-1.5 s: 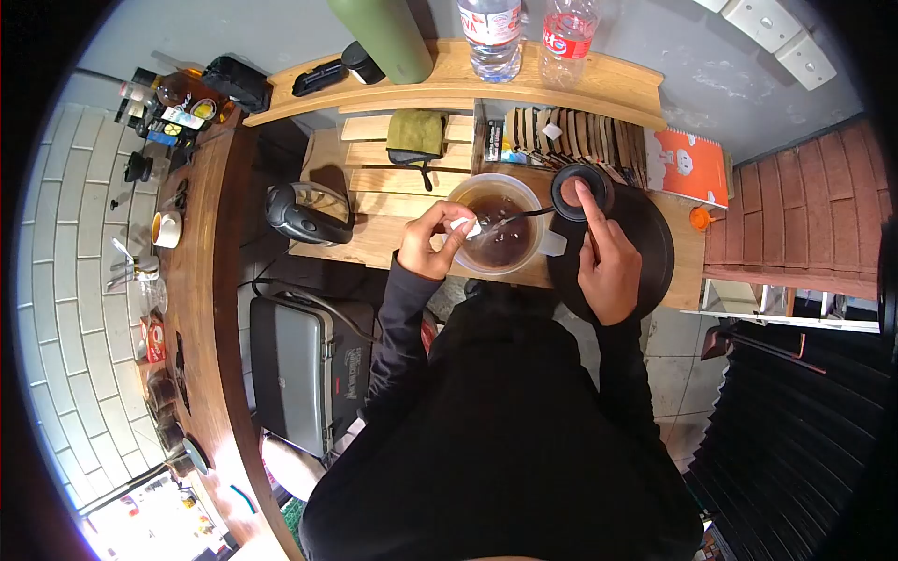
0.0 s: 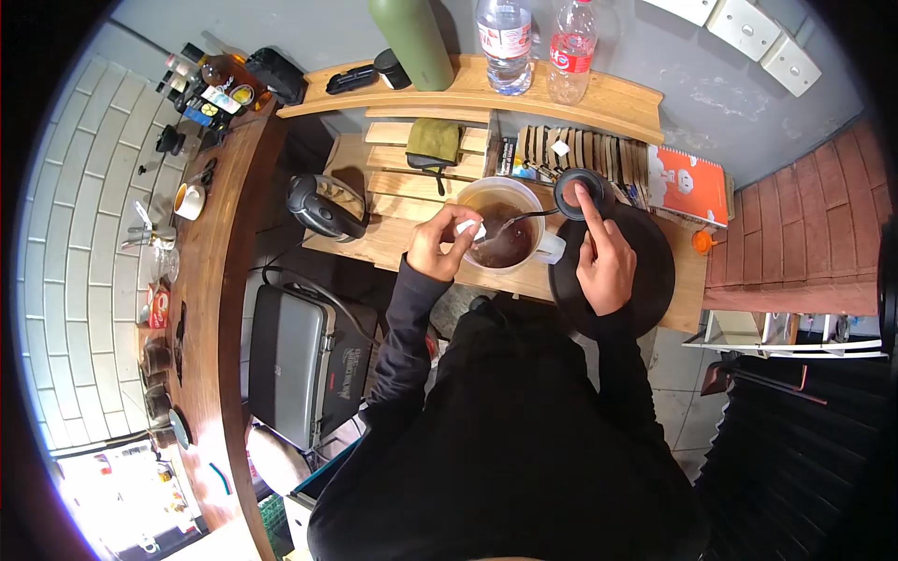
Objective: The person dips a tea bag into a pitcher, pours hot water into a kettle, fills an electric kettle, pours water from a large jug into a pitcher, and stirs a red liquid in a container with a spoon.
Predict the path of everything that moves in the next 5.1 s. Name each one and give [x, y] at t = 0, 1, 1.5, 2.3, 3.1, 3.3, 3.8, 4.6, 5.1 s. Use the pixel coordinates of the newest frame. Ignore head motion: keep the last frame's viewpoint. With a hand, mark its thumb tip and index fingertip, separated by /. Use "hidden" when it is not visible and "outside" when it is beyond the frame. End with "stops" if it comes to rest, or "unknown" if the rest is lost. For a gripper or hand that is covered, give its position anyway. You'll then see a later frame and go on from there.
tea bags with white paper tags: [478, 233] [487, 240] [488, 243] [485, 240] [488, 239] [492, 238] stops
left hand: [477, 229]/[473, 220] [485, 235]/[482, 225] [490, 243]/[485, 231] [482, 234]/[482, 226] [488, 232]/[486, 224] stops

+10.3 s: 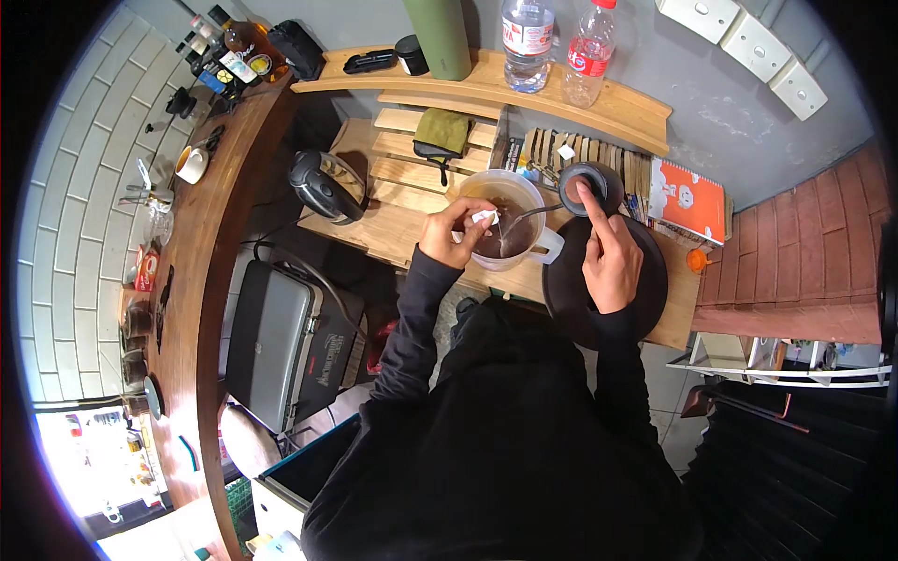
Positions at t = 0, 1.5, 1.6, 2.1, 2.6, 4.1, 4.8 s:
small black gooseneck kettle: [591, 191] [581, 185] [583, 191] [578, 202] [579, 196] [578, 191] [571, 193]
round black lid with brown knob: [581, 189] [571, 185] [573, 189] [567, 200] [566, 195] [558, 194] [551, 196]
right hand: [601, 237]/[587, 187] [592, 239]/[576, 182] [592, 245]/[576, 187] [581, 254]/[567, 198] [586, 249]/[568, 194] [579, 235]/[554, 195] [573, 237]/[547, 197]

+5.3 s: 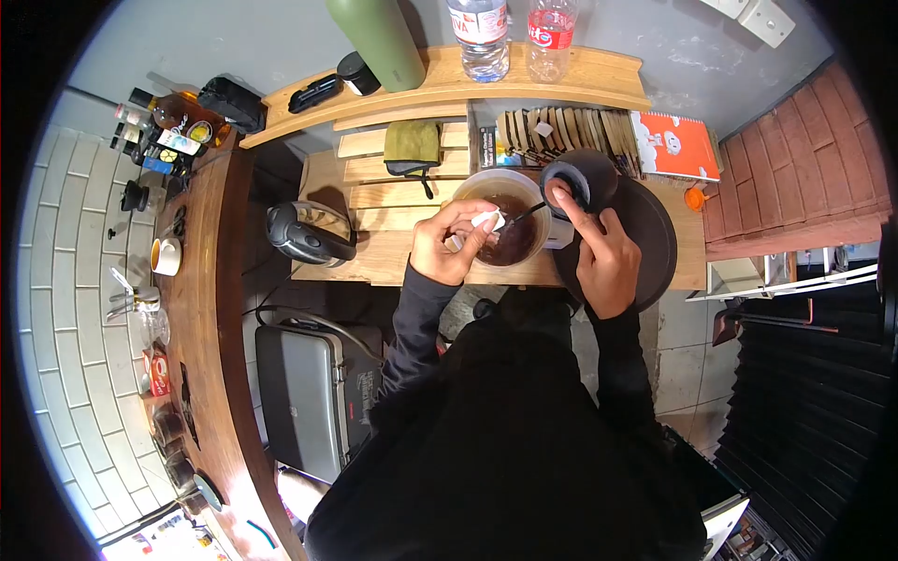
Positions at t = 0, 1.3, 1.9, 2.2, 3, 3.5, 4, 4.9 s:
round black lid with brown knob: [561, 191] [553, 186] [556, 179] [555, 183] [550, 185] [549, 184] [546, 190] [541, 198]
right hand: [593, 225]/[561, 193] [587, 222]/[555, 188] [590, 218]/[557, 184] [591, 220]/[557, 186] [585, 222]/[550, 189] [584, 220]/[549, 189] [584, 222]/[546, 193] [579, 227]/[540, 200]

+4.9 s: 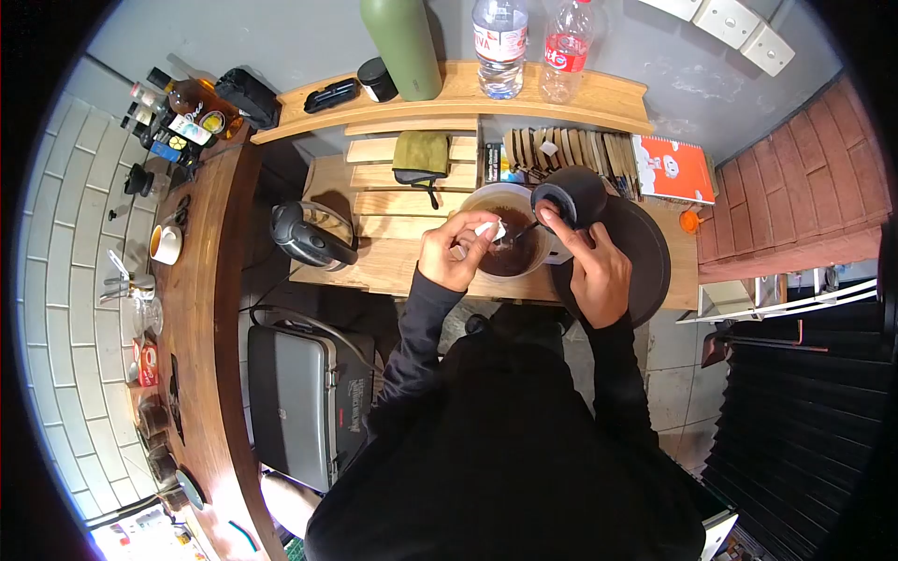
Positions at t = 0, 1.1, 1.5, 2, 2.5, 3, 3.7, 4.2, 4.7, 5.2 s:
tea bags with white paper tags: [495, 233] [486, 245] [465, 260] [491, 271] hidden hidden hidden hidden hidden hidden
small black gooseneck kettle: [572, 198] [572, 207] [570, 212] [573, 214] [585, 242] [475, 400] outside outside outside outside
round black lid with brown knob: [550, 210] [553, 217] [562, 215] [571, 211] [596, 222] [469, 381] outside outside outside outside
left hand: [493, 233]/[492, 221] [482, 247]/[480, 234] [447, 264]/[442, 252] [469, 289]/[453, 266] [509, 353]/[501, 342] [511, 427]/[512, 411] outside outside outside outside
right hand: [583, 240]/[550, 212] [585, 248]/[556, 219] [588, 257]/[567, 216] [592, 248]/[578, 209] [613, 268]/[606, 215] [513, 398]/[473, 379] outside outside outside outside

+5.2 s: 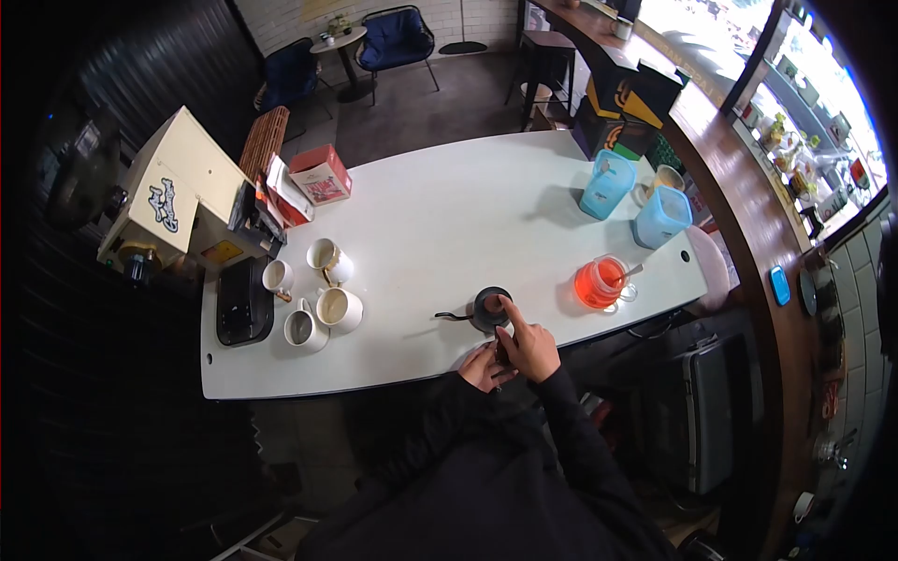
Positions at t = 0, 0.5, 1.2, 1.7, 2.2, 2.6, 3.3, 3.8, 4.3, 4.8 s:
small black gooseneck kettle: [490, 311] [489, 310] [501, 306] [491, 304] [509, 304] [534, 303] [657, 423] [692, 499] [708, 507] [703, 488]
round black lid with brown knob: [494, 303] [494, 303] [580, 330] [562, 322] stops
left hand: [492, 342]/[503, 342] [486, 337]/[498, 339] [490, 342]/[502, 343] [479, 341]/[493, 339] [490, 337]/[507, 333] [520, 341]/[533, 334] [646, 414]/[630, 436] [688, 491]/[674, 501] [706, 501]/[692, 512] [700, 479]/[688, 492]
right hand: [501, 332]/[508, 293] [492, 315]/[500, 290] [578, 339]/[591, 325] [561, 332]/[573, 317] [566, 333]/[581, 318] [595, 370]/[602, 363] [637, 489]/[639, 486] outside [697, 557]/[689, 559] outside

